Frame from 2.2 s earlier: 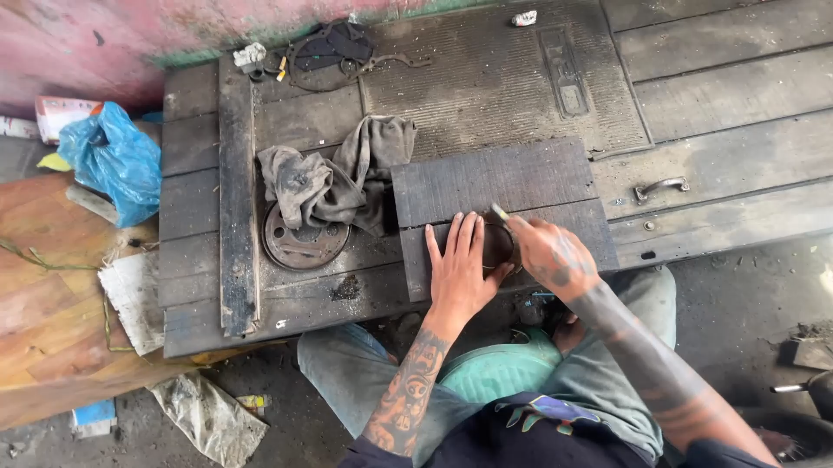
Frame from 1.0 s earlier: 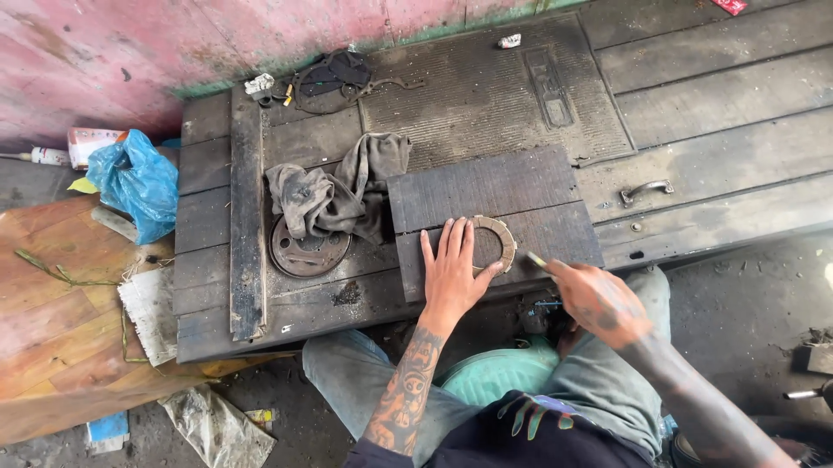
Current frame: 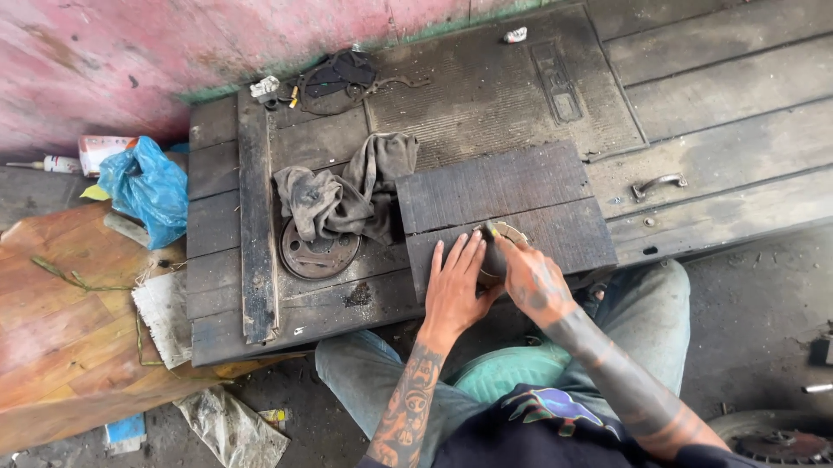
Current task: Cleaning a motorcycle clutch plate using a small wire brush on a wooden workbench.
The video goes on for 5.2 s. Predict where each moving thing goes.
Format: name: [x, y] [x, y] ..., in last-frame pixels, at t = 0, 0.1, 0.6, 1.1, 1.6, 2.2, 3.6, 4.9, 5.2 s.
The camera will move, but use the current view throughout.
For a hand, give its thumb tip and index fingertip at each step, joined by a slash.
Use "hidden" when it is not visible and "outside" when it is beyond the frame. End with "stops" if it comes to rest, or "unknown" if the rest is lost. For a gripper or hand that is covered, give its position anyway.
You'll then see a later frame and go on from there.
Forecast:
yellow-handled small wire brush: [513, 256] [513, 245] [541, 226] [530, 259] [524, 237] [568, 249] [609, 221] [577, 203] [573, 199]
left hand: [505, 289]/[484, 241] [506, 292]/[486, 243] [511, 285]/[481, 241] [514, 290]/[493, 235] [515, 292]/[490, 235] [525, 292]/[487, 230] [530, 292]/[498, 234] [532, 304]/[529, 275] [523, 296]/[529, 273]
right hand: [512, 266]/[502, 232] [510, 262]/[500, 225] [537, 236]/[524, 208] [520, 273]/[513, 240] [516, 243]/[512, 215] [562, 254]/[548, 230] [597, 216]/[591, 202] [538, 225]/[547, 221] [541, 230]/[550, 222]

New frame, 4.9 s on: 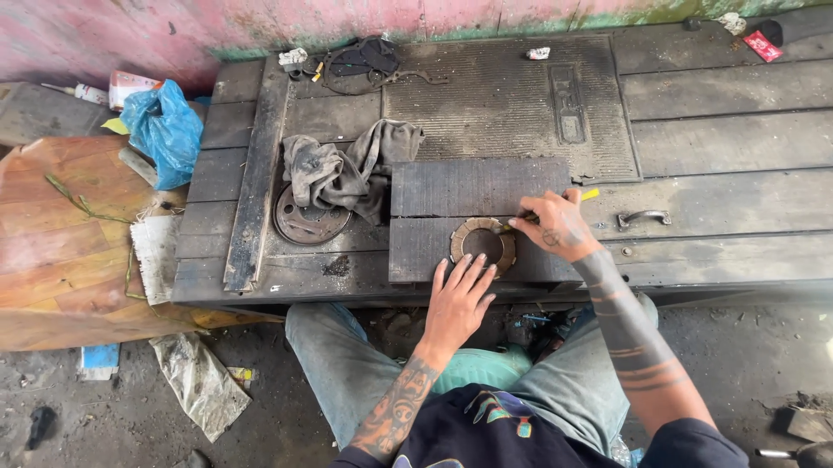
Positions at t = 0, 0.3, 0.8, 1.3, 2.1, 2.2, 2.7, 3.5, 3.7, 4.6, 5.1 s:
brown ring-shaped clutch plate: [483, 247] [483, 247] [483, 247] [485, 245] [458, 236] [437, 236] [401, 250] [401, 263] [401, 266] [419, 278] [420, 282]
yellow-handled small wire brush: [557, 207] [555, 203] [581, 227] [599, 249] [580, 268] [562, 278] [575, 246] [539, 210] [549, 195] [506, 212] [531, 169]
left hand: [494, 293]/[496, 265] [489, 285]/[498, 264] [493, 278]/[499, 261] [493, 278]/[497, 266] [443, 245]/[449, 234] [420, 237]/[428, 228] [371, 256]/[379, 249] [373, 268]/[376, 259] [374, 269]/[376, 258] [396, 269]/[397, 265] [394, 270]/[396, 266]
right hand: [517, 222]/[526, 220] [520, 229]/[530, 222] [544, 233]/[554, 231] [559, 243]/[570, 246] [570, 263]/[566, 258] [547, 276]/[544, 269] [556, 240]/[557, 233] [519, 203]/[507, 193] [533, 182]/[535, 188] [476, 217]/[476, 215] [516, 166]/[514, 161]

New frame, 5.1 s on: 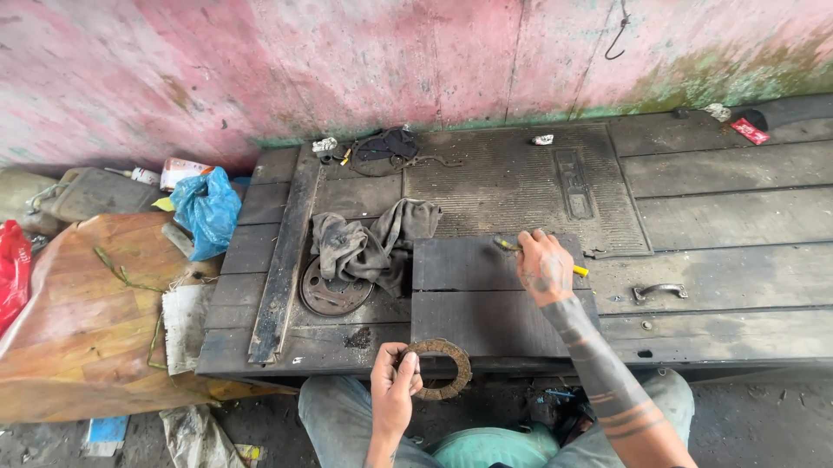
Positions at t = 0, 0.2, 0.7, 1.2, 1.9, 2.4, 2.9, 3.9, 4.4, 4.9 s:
brown ring-shaped clutch plate: [436, 369] [435, 370] [439, 375] [437, 366] [422, 376] [423, 357] [452, 317] [465, 308] [468, 306] [463, 311]
yellow-handled small wire brush: [541, 257] [487, 296] [521, 261] [597, 286] [499, 223] [524, 270] [621, 241] [609, 261] [683, 258] [647, 270]
left hand: [411, 358]/[413, 354] [408, 360]/[411, 355] [413, 361]/[414, 356] [408, 355]/[407, 345] [393, 364]/[394, 359] [393, 349]/[395, 343] [429, 308]/[431, 305] [449, 298]/[443, 283] stops
right hand: [527, 254]/[525, 250] [460, 307]/[464, 303] [497, 253]/[500, 254] [568, 291]/[567, 280] [478, 226]/[475, 219] [493, 272]/[492, 261] [592, 237]/[601, 235] [580, 255]/[587, 255] [662, 249]/[665, 247] [618, 273]/[628, 288]

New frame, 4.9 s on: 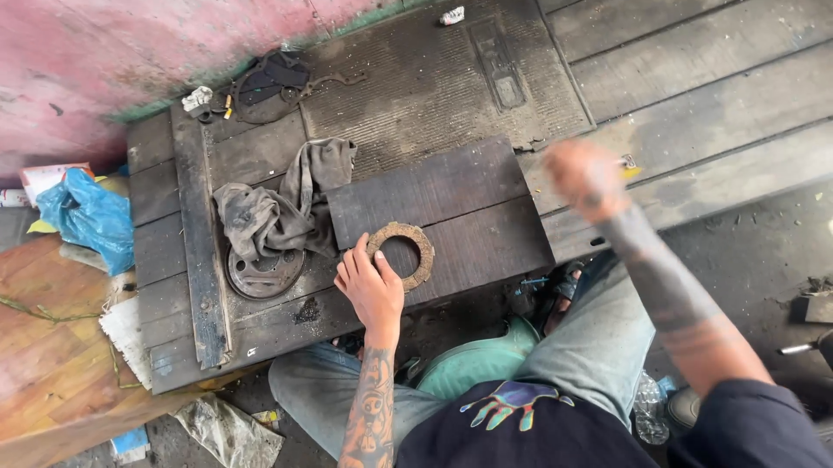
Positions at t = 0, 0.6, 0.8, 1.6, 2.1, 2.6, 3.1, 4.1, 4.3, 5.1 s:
brown ring-shaped clutch plate: [400, 256] [398, 260] [398, 259] [395, 264] [396, 258] [395, 260] [395, 261] [406, 254] [416, 247] [425, 245]
yellow-handled small wire brush: [583, 160] [570, 144] [587, 138] [454, 140] [501, 162] [471, 177] [500, 203] [603, 236] [552, 288] [524, 229]
left hand: [379, 254]/[367, 234] [378, 258]/[366, 238] [377, 260]/[364, 240] [370, 262]/[362, 242] [371, 256]/[362, 236] [371, 259]/[362, 239] [372, 261]/[361, 240] [384, 255]/[373, 241] [391, 247]/[380, 245] [434, 285]/[433, 251]
right hand: [552, 171]/[565, 185] [541, 134]/[547, 135] [555, 142]/[564, 131] [422, 160]/[426, 149] [475, 174]/[463, 152] [439, 191]/[444, 186] [471, 216]/[478, 208] [566, 228]/[560, 212] [526, 288]/[532, 279] [518, 236]/[503, 216]

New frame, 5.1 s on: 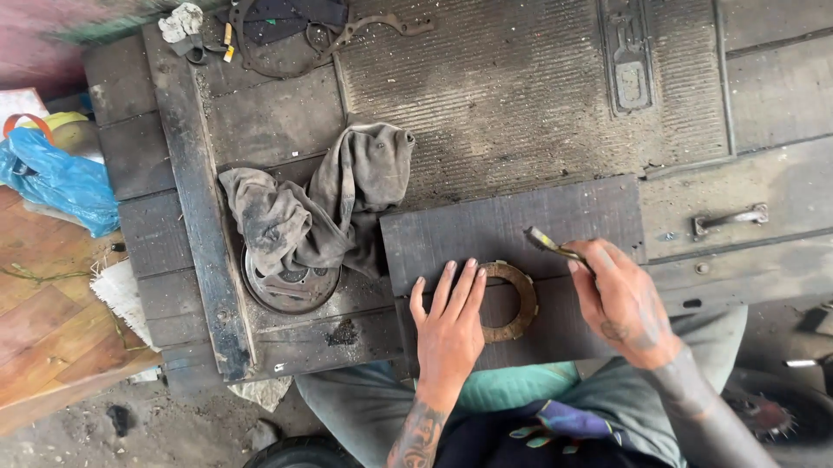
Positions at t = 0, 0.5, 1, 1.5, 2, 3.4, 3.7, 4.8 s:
yellow-handled small wire brush: [586, 264] [581, 239] [616, 199] [617, 184] [697, 210] [522, 203] [520, 203] [506, 215]
left hand: [475, 304]/[483, 270] [473, 284]/[482, 260] [449, 257]/[456, 236] [447, 252]/[456, 233] [443, 248]/[449, 229] [479, 290]/[434, 250] stops
right hand: [577, 271]/[566, 247] [578, 225]/[561, 214] [607, 202]/[595, 187] [586, 182]/[574, 165] [661, 214]/[658, 200] [491, 223]/[497, 209] [485, 216]/[493, 207] [470, 225]/[479, 221]

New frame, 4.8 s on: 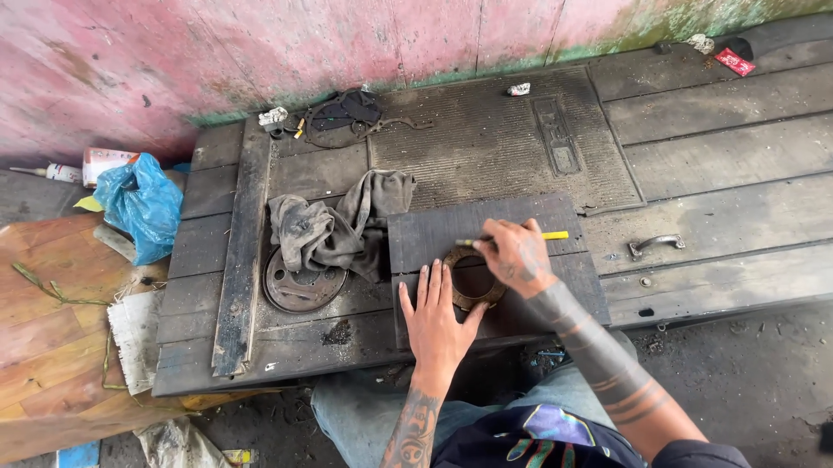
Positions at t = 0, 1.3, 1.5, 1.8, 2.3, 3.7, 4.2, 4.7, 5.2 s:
yellow-handled small wire brush: [513, 239] [508, 242] [498, 250] [507, 244] [502, 244] [488, 245] [504, 249] [501, 258] [496, 278]
right hand: [478, 249]/[487, 245] [475, 248]/[484, 246] [466, 257]/[475, 253] [475, 248]/[484, 247] [466, 252]/[476, 249] [452, 257]/[460, 253] [468, 249]/[476, 248] [469, 257]/[475, 256] [471, 271]/[470, 269]

